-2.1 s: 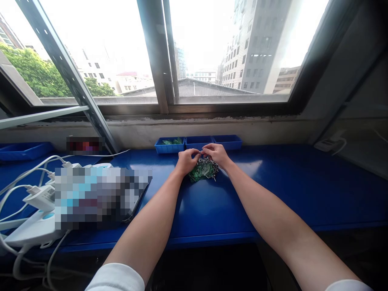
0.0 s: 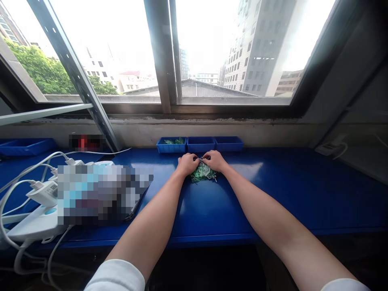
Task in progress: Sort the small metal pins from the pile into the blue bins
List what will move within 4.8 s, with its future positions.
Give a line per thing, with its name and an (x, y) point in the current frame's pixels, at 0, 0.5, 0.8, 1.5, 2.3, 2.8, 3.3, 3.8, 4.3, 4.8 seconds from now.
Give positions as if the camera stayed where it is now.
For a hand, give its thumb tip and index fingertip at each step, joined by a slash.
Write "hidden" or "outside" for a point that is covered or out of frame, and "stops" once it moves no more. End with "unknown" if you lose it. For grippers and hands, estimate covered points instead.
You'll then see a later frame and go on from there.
small metal pin: hidden hidden (202, 158) (205, 153) (212, 145) hidden hidden hidden hidden hidden
left hand: (199, 159)/(198, 160) (199, 159)/(199, 160) (200, 158)/(199, 160) (202, 155)/(203, 155) (198, 154)/(197, 149) (198, 156)/(196, 154) (203, 160)/(200, 158) (201, 159)/(202, 160) (203, 156)/(205, 152) (200, 153)/(202, 155)
right hand: (203, 159)/(203, 159) (203, 160)/(202, 160) (204, 158)/(204, 160) (208, 148)/(210, 158) (212, 148)/(211, 145) (219, 151)/(224, 140) (207, 156)/(209, 152) (205, 159)/(205, 160) (204, 153)/(203, 153) (205, 151)/(206, 152)

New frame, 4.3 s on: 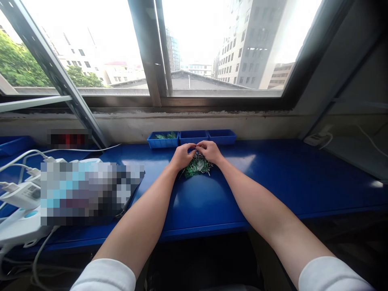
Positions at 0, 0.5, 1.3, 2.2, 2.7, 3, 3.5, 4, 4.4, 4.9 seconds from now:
left hand: (195, 151)/(197, 146) (192, 148)/(194, 149) (189, 146)/(192, 145) (194, 155)/(195, 156) (193, 155)/(195, 155) (192, 153)/(194, 154) (193, 147)/(193, 149) (189, 142)/(189, 151) (182, 150)/(184, 149) (185, 155)/(185, 155)
right hand: (196, 148)/(196, 148) (197, 145)/(198, 147) (209, 143)/(210, 138) (194, 152)/(198, 152) (195, 154)/(195, 155) (196, 153)/(195, 154) (196, 150)/(194, 153) (199, 145)/(197, 147) (212, 144)/(215, 135) (212, 146)/(216, 136)

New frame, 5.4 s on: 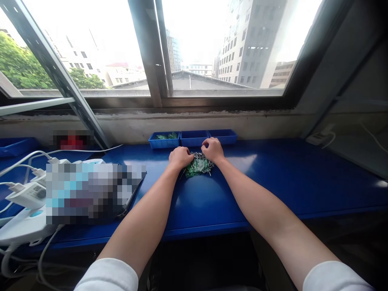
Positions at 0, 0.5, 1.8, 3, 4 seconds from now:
left hand: (192, 156)/(189, 156) (192, 154)/(190, 156) (191, 145)/(193, 148) (178, 151)/(179, 149) (187, 150)/(190, 150)
right hand: (205, 146)/(202, 147) (200, 151)/(197, 150) (200, 148)/(198, 147) (211, 143)/(216, 132) (196, 152)/(196, 150)

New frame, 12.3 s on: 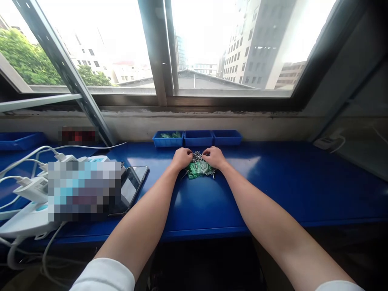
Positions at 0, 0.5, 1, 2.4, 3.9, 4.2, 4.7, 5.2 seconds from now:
left hand: (192, 154)/(193, 154) (195, 151)/(196, 148) (199, 149)/(201, 148) (201, 158)/(196, 152) (200, 148)/(202, 148) (197, 148)/(200, 151) (195, 148)/(194, 143) (195, 153)/(194, 149)
right hand: (203, 156)/(203, 156) (202, 150)/(201, 151) (202, 145)/(204, 148) (216, 156)/(214, 155) (206, 146)/(205, 151) (205, 148)/(204, 147) (212, 145)/(211, 145) (217, 147)/(223, 134)

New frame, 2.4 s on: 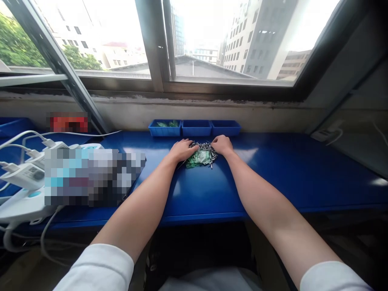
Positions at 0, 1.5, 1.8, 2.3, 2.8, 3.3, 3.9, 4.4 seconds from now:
left hand: (198, 148)/(193, 143) (197, 138)/(199, 138) (195, 138)/(197, 141) (192, 138)/(191, 133) (192, 143)/(191, 139) (198, 146)/(196, 144) (197, 146)/(196, 144) (201, 143)/(203, 142)
right hand: (213, 146)/(212, 146) (203, 136)/(203, 141) (202, 137)/(202, 136) (210, 134)/(209, 134) (215, 138)/(222, 124) (205, 145)/(205, 144) (207, 143)/(206, 145) (203, 139)/(201, 139)

